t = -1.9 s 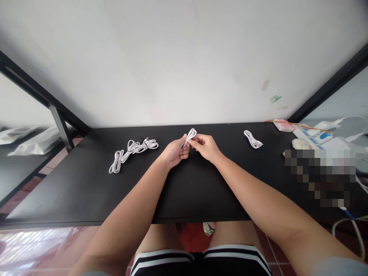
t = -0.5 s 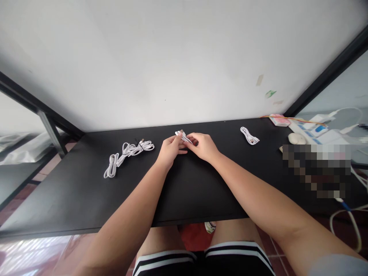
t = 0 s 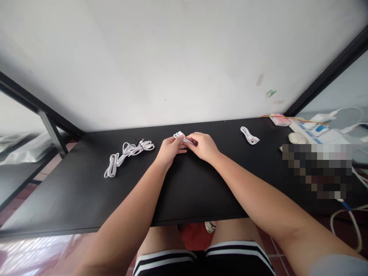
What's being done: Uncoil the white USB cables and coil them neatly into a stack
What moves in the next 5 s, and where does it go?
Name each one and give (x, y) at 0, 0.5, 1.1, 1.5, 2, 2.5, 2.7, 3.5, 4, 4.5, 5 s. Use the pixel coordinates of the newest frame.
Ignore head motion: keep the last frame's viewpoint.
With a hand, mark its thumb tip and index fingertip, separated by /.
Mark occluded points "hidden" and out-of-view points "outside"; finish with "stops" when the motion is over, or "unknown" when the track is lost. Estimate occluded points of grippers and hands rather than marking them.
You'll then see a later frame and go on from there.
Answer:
left hand: (185, 134)/(186, 140) (186, 138)/(183, 133) (186, 139)/(184, 138) (184, 139)/(185, 138) (187, 145)/(187, 134) (187, 145)/(188, 135) (187, 145)/(188, 136) (188, 140)/(184, 138) (188, 139)/(184, 140) (187, 136)/(181, 138) (186, 135)/(186, 135)

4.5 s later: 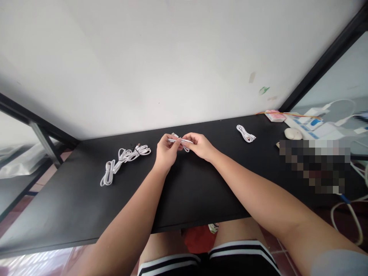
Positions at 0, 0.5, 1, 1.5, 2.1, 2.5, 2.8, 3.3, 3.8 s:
left hand: (182, 138)/(177, 140) (181, 137)/(182, 138) (182, 139)/(182, 141) (181, 141)/(182, 143) (182, 141)/(183, 142) (185, 143)/(182, 138) (187, 145)/(183, 139) (182, 140)/(179, 133) (182, 139)/(181, 136)

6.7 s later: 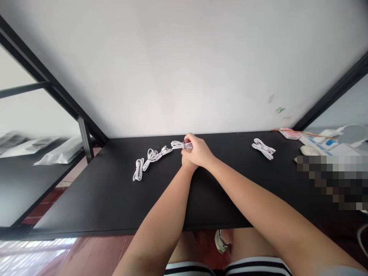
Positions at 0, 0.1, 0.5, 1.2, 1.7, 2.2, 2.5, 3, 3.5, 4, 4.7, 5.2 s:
white USB cable: (182, 145) (195, 143) (211, 151) (210, 152) (212, 152) (210, 151) (211, 149) (210, 149) (210, 149) (210, 148) stops
black twist tie: hidden (195, 143) (211, 151) (209, 151) (210, 151) (209, 150) (209, 148) stops
right hand: (185, 150)/(184, 145) (198, 147)/(198, 144) (211, 154)/(214, 152) (210, 155)/(208, 151) (210, 156)/(208, 152) (210, 153)/(207, 150) (210, 152)/(209, 148) stops

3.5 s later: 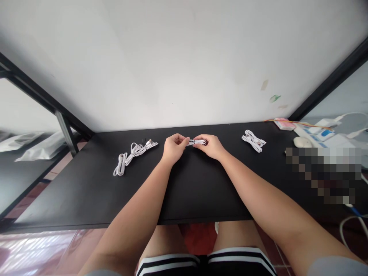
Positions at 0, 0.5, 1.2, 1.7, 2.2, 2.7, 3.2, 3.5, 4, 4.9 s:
left hand: (190, 138)/(187, 143) (188, 138)/(185, 148) (192, 137)/(188, 139) (191, 139)/(191, 140) (192, 139)/(193, 139) (189, 140)/(192, 140) (187, 142)/(192, 141) (187, 142)/(192, 140) (186, 145)/(191, 143) (188, 145)/(195, 144)

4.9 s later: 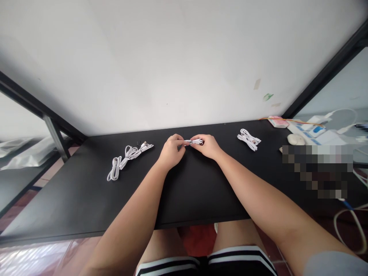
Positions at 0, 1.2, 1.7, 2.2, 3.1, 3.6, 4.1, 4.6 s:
left hand: (184, 146)/(190, 145) (187, 141)/(185, 147) (189, 141)/(190, 146) (189, 143)/(188, 143) (187, 142)/(187, 145) (187, 147)/(188, 146) (188, 145)/(187, 143) (192, 145)/(187, 143)

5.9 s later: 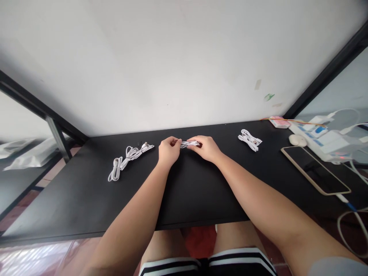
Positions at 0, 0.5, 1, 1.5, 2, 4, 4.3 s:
white USB cable: (190, 143) (199, 133) (201, 134) (194, 141) (192, 144) (187, 146) (187, 150)
left hand: (181, 140)/(181, 144) (174, 139)/(175, 142) (179, 144)/(180, 144) (196, 146)/(195, 144) (198, 148)/(195, 146) (174, 132)/(171, 142) (179, 134)/(181, 144)
right hand: (188, 147)/(186, 142) (200, 130)/(200, 133) (200, 130)/(200, 133) (194, 135)/(192, 139) (191, 143)/(194, 142) (208, 124)/(204, 136) (199, 130)/(197, 137)

